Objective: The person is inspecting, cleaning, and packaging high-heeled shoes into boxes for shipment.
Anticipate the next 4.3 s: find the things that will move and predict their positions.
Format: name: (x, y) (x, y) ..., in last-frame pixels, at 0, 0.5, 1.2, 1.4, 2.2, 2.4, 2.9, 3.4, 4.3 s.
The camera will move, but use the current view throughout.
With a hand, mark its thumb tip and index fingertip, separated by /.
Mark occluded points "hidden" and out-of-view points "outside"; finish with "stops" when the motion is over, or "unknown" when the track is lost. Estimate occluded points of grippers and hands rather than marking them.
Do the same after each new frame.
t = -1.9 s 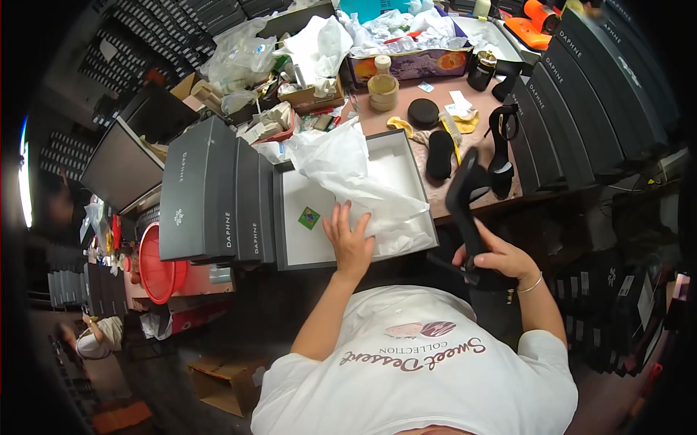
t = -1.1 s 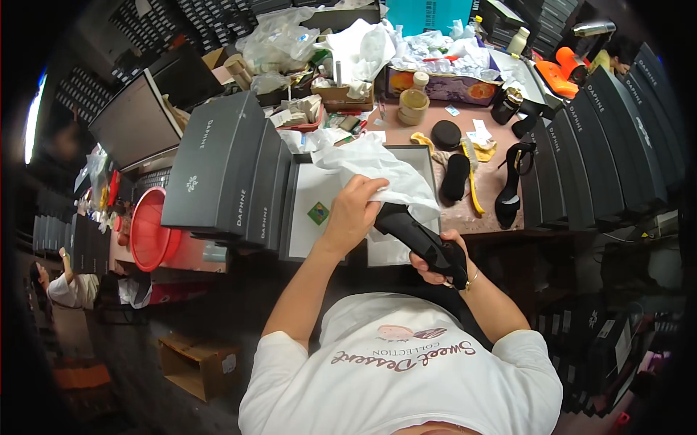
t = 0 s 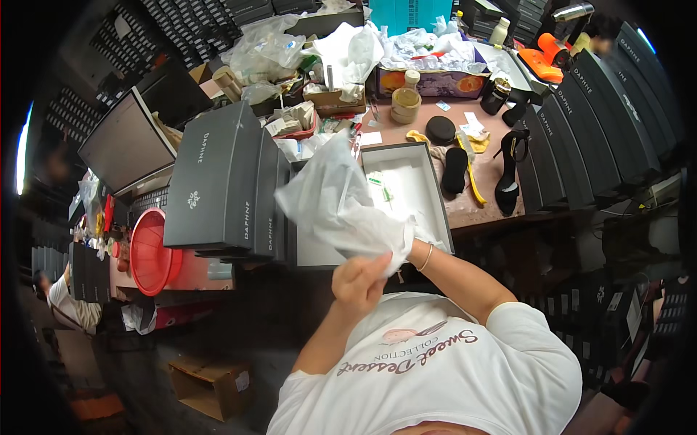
black high-heeled sandal: (348, 217) (332, 209) hidden hidden hidden hidden hidden hidden hidden
black high-heeled sandal: (509, 174) (509, 174) (509, 174) (509, 174) (509, 174) (509, 174) (511, 159) (430, 237) (428, 207)
white translucent shoe bag: (419, 225) (419, 225) (410, 187) (401, 208) (390, 208) (389, 206) (409, 230) (403, 218) (393, 198)
left hand: (389, 276)/(394, 263) (297, 247)/(296, 240) (387, 205)/(389, 198) (382, 198)/(384, 198) (368, 243)/(370, 229) (368, 240)/(370, 228) (378, 244)/(387, 224) (402, 214)/(421, 220) (401, 201)/(412, 195)
right hand: (345, 229)/(339, 226) (336, 254)/(332, 247) (415, 236)/(411, 228) (418, 243)/(428, 209) (404, 218)/(408, 212) (431, 214)/(439, 195) (500, 168)/(513, 161) (432, 256)/(412, 257) (420, 265)/(429, 208)

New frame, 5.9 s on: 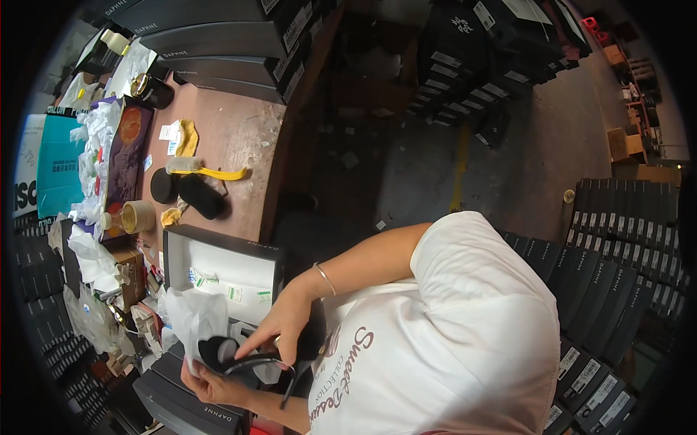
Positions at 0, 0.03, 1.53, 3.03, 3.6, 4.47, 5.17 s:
black high-heeled sandal: (248, 361) (249, 363) (256, 317) (258, 309) stops
white translucent shoe bag: (196, 315) (201, 317) (209, 298) (213, 289) stops
left hand: (189, 369)/(184, 361) (190, 369)/(185, 361) (212, 340)/(205, 332) (223, 315)/(224, 312) (223, 316)/(224, 313) unknown
right hand: (290, 363)/(234, 350) (293, 365)/(236, 356) (266, 330)/(234, 308) (267, 325)/(241, 299) stops

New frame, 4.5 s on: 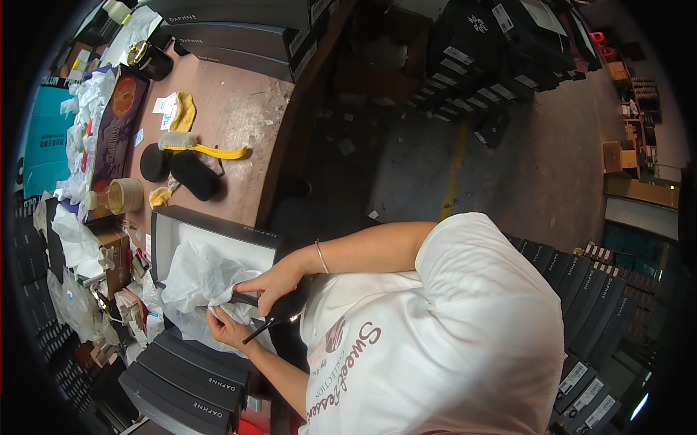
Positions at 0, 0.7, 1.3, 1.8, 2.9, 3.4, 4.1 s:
black high-heeled sandal: (253, 301) (253, 301) (253, 301) (255, 299) (252, 326) (240, 282) (202, 284)
white translucent shoe bag: (202, 277) (202, 278) (202, 278) (202, 277) (166, 326) (190, 306) (191, 303)
right hand: (264, 318)/(234, 290) (264, 318)/(234, 290) (264, 317)/(234, 290) (268, 315)/(239, 288) (242, 329)/(226, 315) (244, 287)/(226, 281) (217, 310)/(198, 297)

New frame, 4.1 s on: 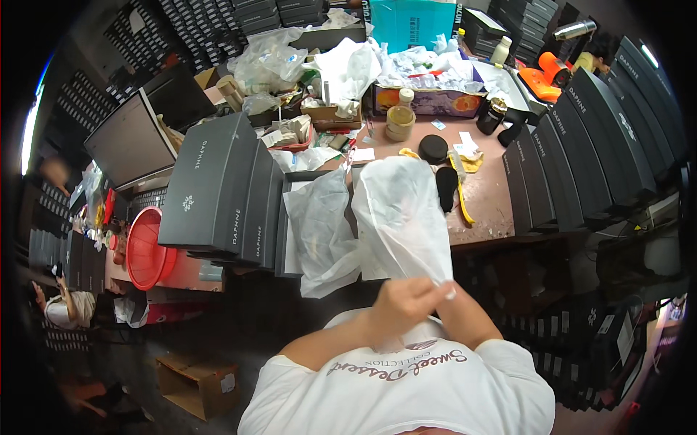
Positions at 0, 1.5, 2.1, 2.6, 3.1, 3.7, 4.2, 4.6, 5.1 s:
white translucent shoe bag: (403, 217) (412, 178) (502, 252) (504, 234) (382, 246) (392, 255) (380, 249) (422, 213) (380, 246)
white foam sheet: hidden hidden (397, 209) (344, 162) (347, 194) (378, 207) (371, 199) (422, 183) (376, 212)
left hand: (432, 295)/(447, 283) (424, 223)/(392, 201) (392, 242)/(408, 235) (325, 157)/(328, 139) (321, 187)/(331, 171) (391, 230)/(396, 224) (375, 237)/(387, 205) (355, 257)/(356, 226) (352, 241)/(359, 215)
right hand: (390, 240)/(385, 218) (467, 243)/(432, 232) (515, 260)/(499, 244) (510, 249)/(501, 229) (383, 255)/(386, 238) (411, 270)/(416, 246) (380, 259)/(391, 237) (427, 214)/(420, 211) (391, 260)/(396, 250)

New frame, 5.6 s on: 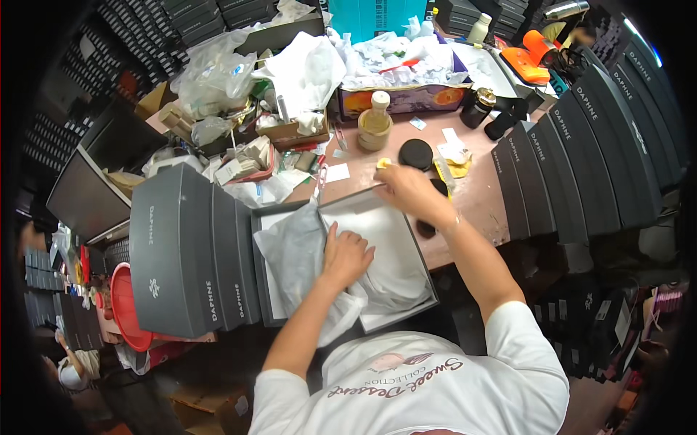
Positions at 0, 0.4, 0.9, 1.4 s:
white paper label: (452, 138) (452, 138) (448, 133) (416, 124)
right hand: (378, 191)/(382, 182) (450, 159)/(463, 142) (456, 153)/(462, 151) (446, 130)/(448, 128)

